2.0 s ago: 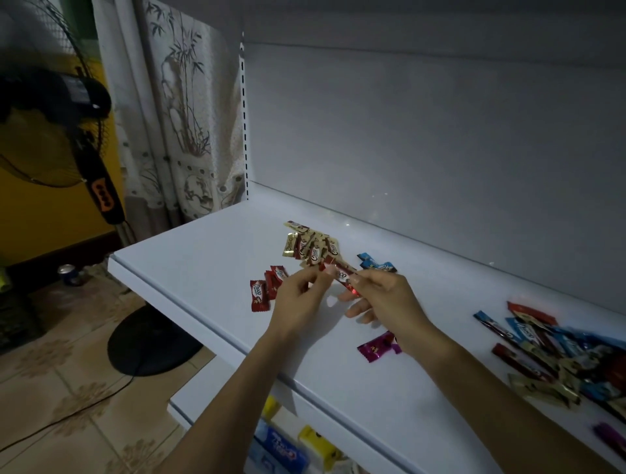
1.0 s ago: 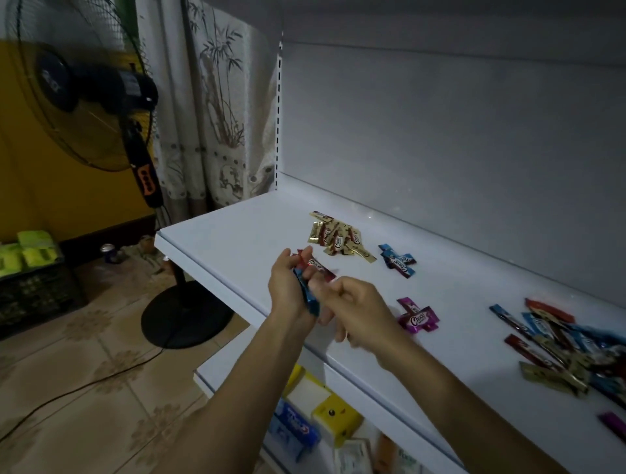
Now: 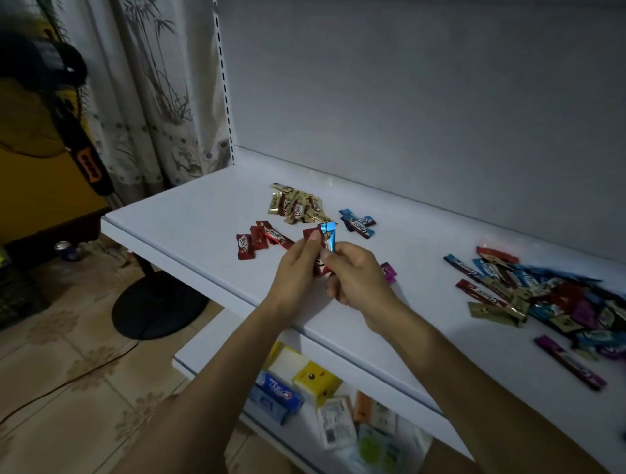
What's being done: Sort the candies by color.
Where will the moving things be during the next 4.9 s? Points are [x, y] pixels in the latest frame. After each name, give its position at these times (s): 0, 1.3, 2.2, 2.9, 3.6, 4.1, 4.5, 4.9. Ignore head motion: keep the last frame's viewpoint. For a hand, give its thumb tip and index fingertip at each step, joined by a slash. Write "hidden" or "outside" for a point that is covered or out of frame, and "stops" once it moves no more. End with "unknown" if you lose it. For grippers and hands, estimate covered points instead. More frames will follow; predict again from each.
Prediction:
blue candy: [328, 237] [342, 215] hidden hidden hidden hidden hidden hidden
red candy: [316, 252] [316, 229] [273, 235] [262, 239] stops
handful of mixed candies: hidden hidden hidden hidden hidden [622, 357] [620, 334] [614, 299]
left hand: [320, 224]/[336, 243] [310, 234]/[316, 231] [289, 247]/[274, 218] [511, 317]/[500, 252] outside/[580, 290] outside outside outside/[616, 299]
right hand: [322, 250]/[315, 258] [344, 202]/[344, 222] [274, 233]/[278, 229] [500, 294]/[514, 269] outside outside outside outside

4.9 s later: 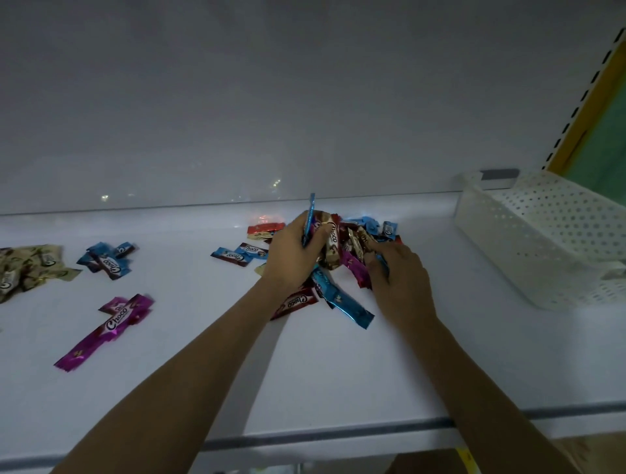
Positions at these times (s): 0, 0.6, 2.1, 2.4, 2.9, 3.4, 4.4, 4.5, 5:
handful of mixed candies: [324, 237] [239, 242] outside outside outside outside outside outside outside
blue candy: [309, 217] [196, 234] hidden outside outside outside [128, 261] stops
gold candy: hidden [256, 238] outside outside outside outside outside outside outside
left hand: [330, 224]/[325, 236] [244, 228]/[249, 236] outside outside outside outside outside outside outside
right hand: [371, 257]/[372, 243] [266, 234]/[306, 196] [3, 264]/outside [60, 236]/[45, 232] outside outside outside outside [22, 295]/[5, 293]

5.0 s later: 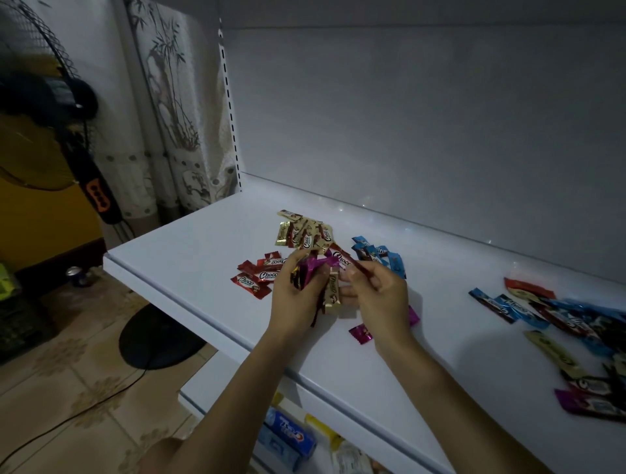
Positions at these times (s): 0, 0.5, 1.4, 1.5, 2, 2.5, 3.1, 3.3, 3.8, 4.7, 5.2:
handful of mixed candies: [315, 277] [309, 274] [227, 265] [225, 263] [245, 267] [330, 278] [314, 273] [309, 272] [316, 270] [345, 304] [331, 295]
purple candy: [342, 261] [341, 259] [273, 257] [269, 262] [262, 262] [254, 263] stops
gold candy: [332, 287] [331, 287] [247, 273] [241, 270] [263, 276] [378, 270] [358, 254] [338, 241] hidden hidden hidden
purple candy: [319, 265] [311, 259] [228, 251] [223, 250] [247, 251] [335, 264] [317, 260] [311, 257] [327, 256] [378, 307] [378, 307]
blue candy: hidden hidden hidden hidden hidden [347, 289] [334, 286] [332, 281] [339, 285] [351, 334] [345, 322]
gold candy: hidden hidden hidden hidden hidden hidden hidden [325, 278] [333, 280] [353, 323] [339, 311]
purple candy: hidden hidden hidden hidden hidden hidden hidden hidden hidden [347, 288] [324, 277]
left hand: [325, 266]/[325, 250] [315, 259]/[317, 251] [224, 249]/[224, 245] [219, 249]/[220, 244] [248, 250]/[251, 244] [338, 262]/[345, 260] [319, 255]/[326, 261] [313, 254]/[322, 263] [325, 255]/[334, 261] [352, 290]/[367, 276] [342, 284]/[351, 291]
right hand: [350, 267]/[346, 262] [350, 266]/[343, 266] [287, 256]/[287, 262] [283, 258]/[282, 264] [264, 253]/[269, 259] [379, 277]/[372, 261] [368, 259]/[365, 261] [347, 240]/[343, 245] [335, 223]/[326, 236] [395, 286]/[396, 275] [337, 275]/[332, 269]

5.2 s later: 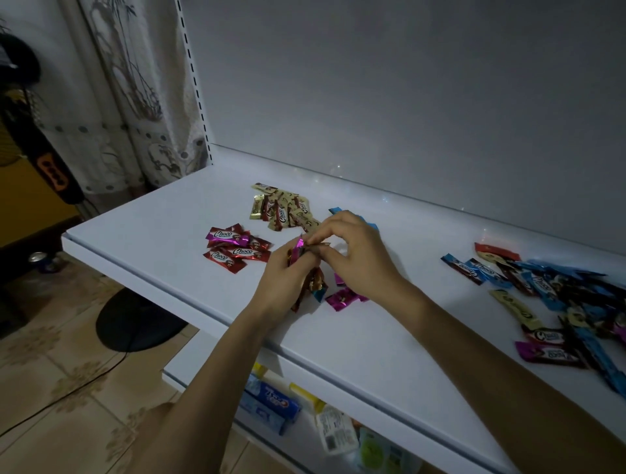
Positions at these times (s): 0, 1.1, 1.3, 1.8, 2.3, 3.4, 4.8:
handful of mixed candies: [306, 266] [292, 249] [298, 258] [307, 259] [303, 256] [183, 243] [287, 258]
purple candy: [228, 237] [228, 237] [228, 237] [228, 237] [228, 237] [235, 226] [356, 291]
blue candy: [321, 291] [314, 240] [324, 251] [334, 251] [327, 247] [203, 225] [336, 226]
gold candy: [315, 281] [304, 243] [314, 259] [323, 266] [318, 262] [199, 244] [304, 259]
purple candy: [298, 247] [273, 242] [286, 246] [301, 247] [294, 245] [165, 235] [267, 244]
left hand: [317, 254]/[327, 260] [291, 229]/[301, 218] [302, 236]/[311, 225] [315, 240]/[323, 246] [310, 237]/[314, 249] [175, 225]/[189, 235] [280, 230]/[301, 238]
right hand: [312, 246]/[307, 240] [315, 205]/[314, 219] [315, 261]/[315, 238] [348, 250]/[342, 237] [359, 272]/[357, 255] [227, 229]/[243, 224] [336, 215]/[336, 216]

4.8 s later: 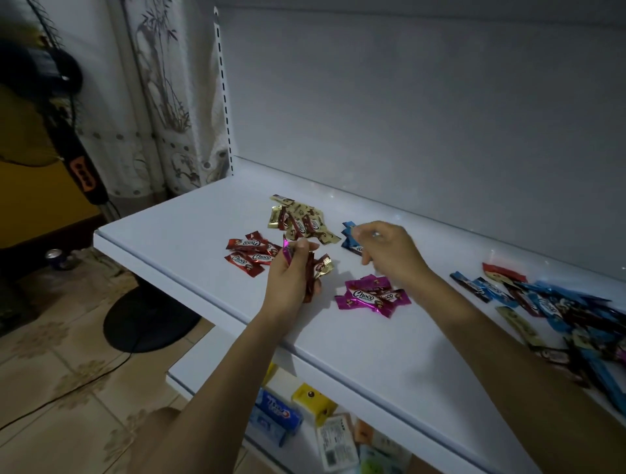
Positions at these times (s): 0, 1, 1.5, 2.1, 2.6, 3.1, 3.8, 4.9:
handful of mixed candies: [306, 264] [297, 260] [311, 272] [310, 276] [312, 277] [320, 269] [307, 259] [295, 247]
purple candy: [288, 250] [284, 253] [357, 235] [353, 278] hidden hidden [346, 281] [346, 281]
gold candy: hidden hidden hidden hidden [320, 269] [331, 262] [351, 251] hidden
gold candy: hidden hidden hidden hidden hidden hidden [313, 252] [305, 233]
left hand: [301, 238]/[320, 246] [302, 236]/[315, 231] [325, 243]/[318, 228] [314, 243]/[321, 240] [291, 234]/[318, 229] [343, 254]/[331, 235] [325, 259]/[312, 239] [305, 244]/[308, 255]
right hand: [353, 227]/[352, 229] [309, 220]/[308, 218] [362, 228]/[351, 224] [328, 261]/[328, 257] [312, 276]/[318, 257] [330, 271]/[329, 257] [353, 248]/[356, 225] [319, 214]/[317, 200]

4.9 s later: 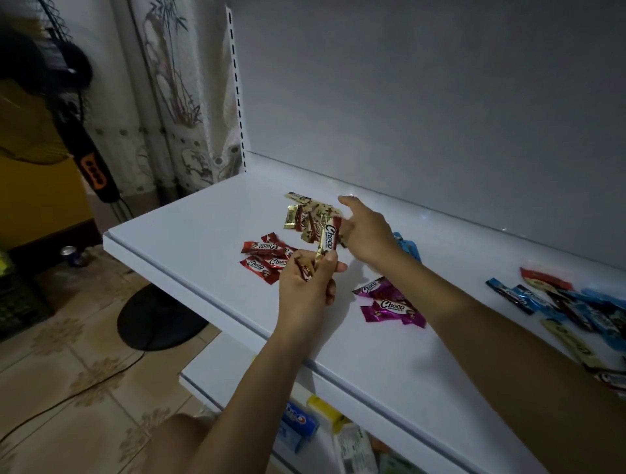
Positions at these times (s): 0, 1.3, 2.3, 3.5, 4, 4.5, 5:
gold candy: [305, 268] [347, 254] [340, 248] stops
handful of mixed candies: hidden hidden hidden [609, 354] outside outside [593, 314]
left hand: [329, 250]/[331, 261] [345, 262]/[349, 240] [469, 345]/[437, 288] outside/[619, 335] outside/[624, 316] outside [611, 306]/[613, 318]
right hand: [341, 215]/[338, 200] [360, 248]/[358, 251] [470, 300]/[465, 301] outside outside outside outside

